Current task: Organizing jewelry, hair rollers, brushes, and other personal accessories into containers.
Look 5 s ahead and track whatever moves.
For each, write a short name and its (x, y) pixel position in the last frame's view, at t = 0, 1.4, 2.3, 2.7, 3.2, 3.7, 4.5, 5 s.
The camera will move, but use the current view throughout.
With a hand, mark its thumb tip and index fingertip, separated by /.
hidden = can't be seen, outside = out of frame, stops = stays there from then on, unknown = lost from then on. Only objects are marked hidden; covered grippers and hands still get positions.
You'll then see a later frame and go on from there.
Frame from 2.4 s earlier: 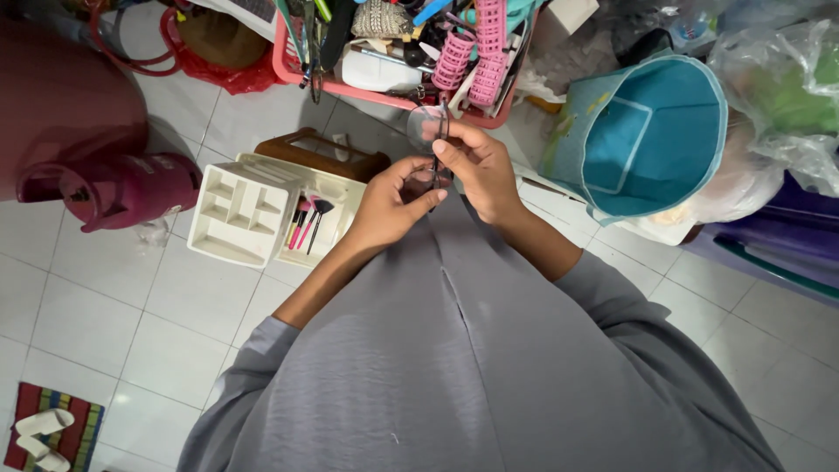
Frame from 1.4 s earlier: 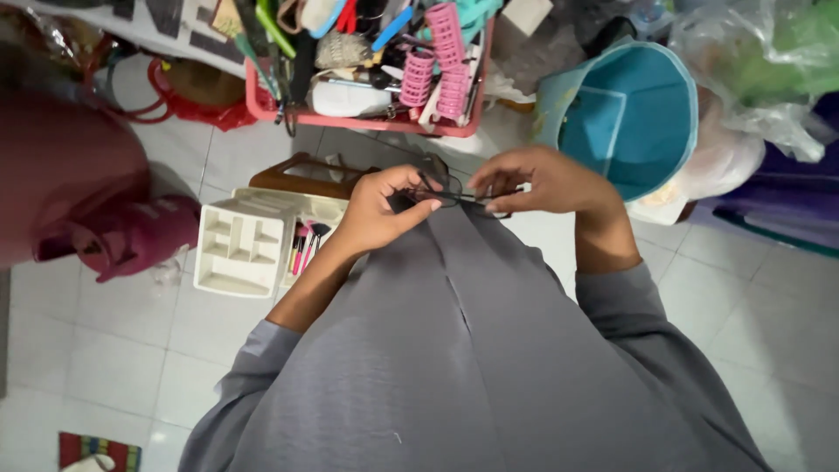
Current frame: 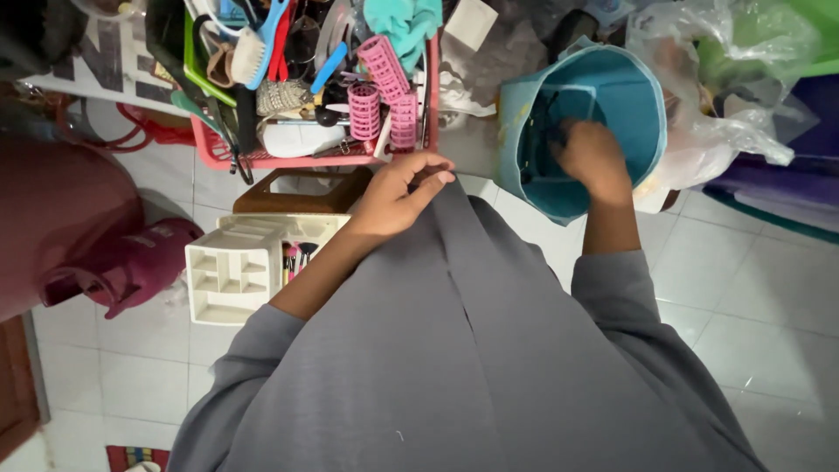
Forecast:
black-framed eyeglasses: (551, 142) (463, 126) (463, 126) (463, 126) (463, 126) (463, 126) (463, 126) hidden
beige hair claw clip: hidden hidden (151, 61) (121, 41) (224, 112) (303, 163) (346, 171) (262, 270)
left hand: (446, 179)/(448, 168) (340, 154)/(341, 142) (226, 71)/(214, 65) (211, 68)/(197, 61) (309, 129)/(303, 128) (357, 150)/(353, 137) (401, 174)/(371, 146) (337, 241)/(306, 228)
right hand: (553, 144)/(560, 133) (398, 172)/(400, 150) (374, 189)/(369, 167) (375, 187)/(370, 166) (366, 126)/(363, 108) (378, 159)/(359, 121) (398, 160)/(384, 134) (343, 219)/(343, 214)

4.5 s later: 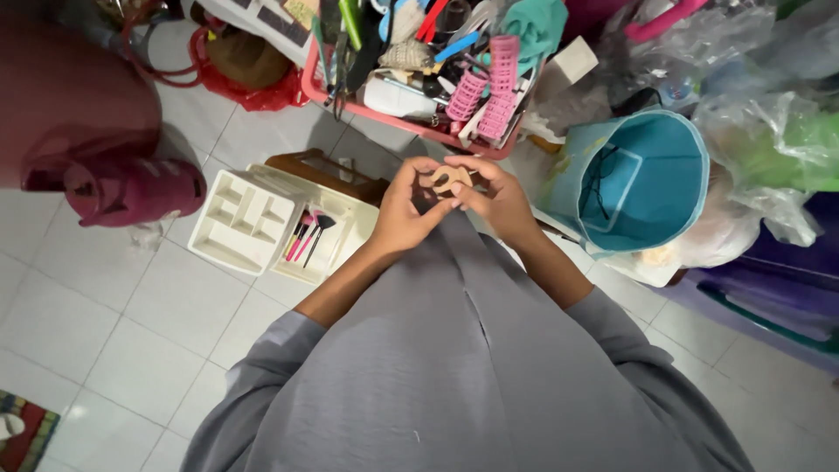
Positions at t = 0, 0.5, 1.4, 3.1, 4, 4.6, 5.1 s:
beige hair claw clip: (448, 180) (345, 231) (302, 233) hidden (167, 268) stops
pink hair roller: (503, 63) (503, 63) (503, 63) (503, 63) (503, 63) (449, 111) (452, 124)
pink hair roller: (465, 96) (465, 96) (465, 96) (465, 96) (465, 96) (465, 96) (396, 147)
left hand: (452, 200)/(435, 167) (362, 240)/(337, 218) (288, 277)/(279, 277) (287, 273)/(283, 271) (320, 186)/(304, 144) (369, 207)/(372, 186) (387, 185)/(395, 147)
right hand: (455, 187)/(449, 161) (372, 222)/(373, 217) (316, 228)/(320, 224) (239, 203)/(232, 193) (324, 194)/(304, 146) (420, 125)/(430, 92) (421, 129)/(446, 107)

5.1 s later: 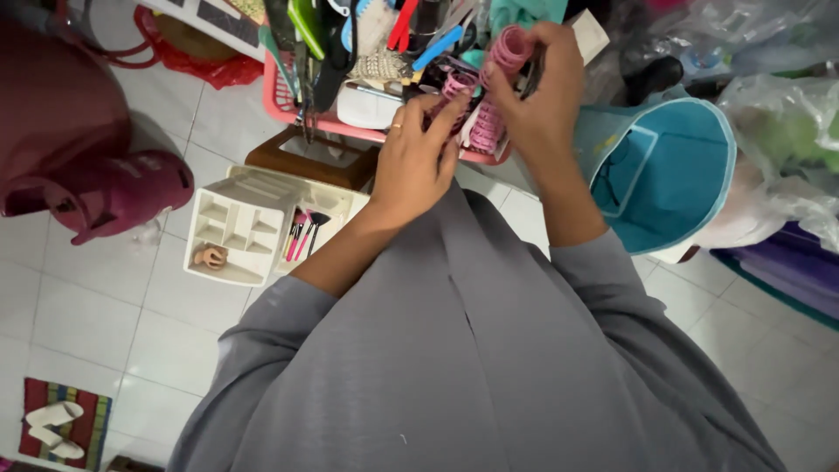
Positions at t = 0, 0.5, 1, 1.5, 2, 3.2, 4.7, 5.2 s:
pink hair roller: (509, 55) (505, 75) (527, 95) (517, 87) (510, 67) (514, 78) stops
pink hair roller: (458, 92) (447, 108) (437, 105) (409, 85) (387, 89) (398, 103) (434, 112) (387, 136)
red lip gloss tube: hidden hidden hidden hidden hidden hidden (473, 106) (264, 234)
left hand: (452, 141)/(464, 94) (448, 133)/(446, 80) (436, 124)/(427, 100) (398, 99)/(386, 93) (372, 97)/(359, 90) (383, 113)/(370, 101) (429, 132)/(416, 92) (347, 244)/(318, 216)
right hand: (491, 67)/(527, 35) (500, 79)/(525, 64) (533, 82)/(545, 70) (514, 91)/(529, 77) (504, 66)/(526, 39) (458, 158)/(447, 144) (517, 105)/(519, 92) (324, 204)/(315, 193)

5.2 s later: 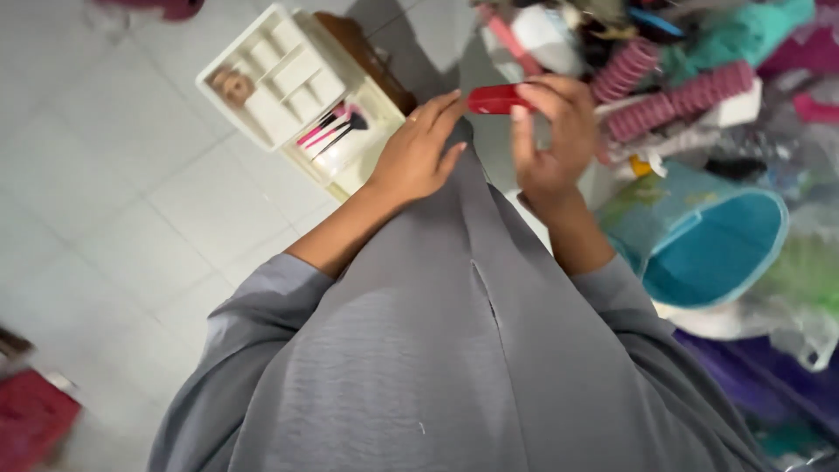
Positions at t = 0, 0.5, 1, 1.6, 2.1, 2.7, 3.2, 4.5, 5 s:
pink hair roller: (708, 89) (708, 89) (708, 89) (708, 89) (708, 89) (708, 89) (571, 113) (601, 141) (601, 152)
pink hair roller: (638, 118) (638, 118) (638, 118) (638, 118) (638, 118) (638, 118) (638, 118) (515, 111) (500, 89)
red lip gloss tube: (501, 100) outside outside (189, 10) stops
left hand: (461, 148)/(465, 100) (292, 153)/(276, 118) (251, 139)/(233, 108) (270, 115)/(257, 77) (400, 127)/(408, 84) (433, 148)/(452, 111) (460, 143)/(485, 108) (524, 151)/(563, 123) (512, 134)/(512, 116)
right hand: (520, 104)/(529, 88) outside outside (267, 16)/outside (439, 107)/(450, 80) (564, 150)/(590, 133) (565, 144)/(595, 144) (631, 191)/(647, 199) (633, 204)/(647, 211)

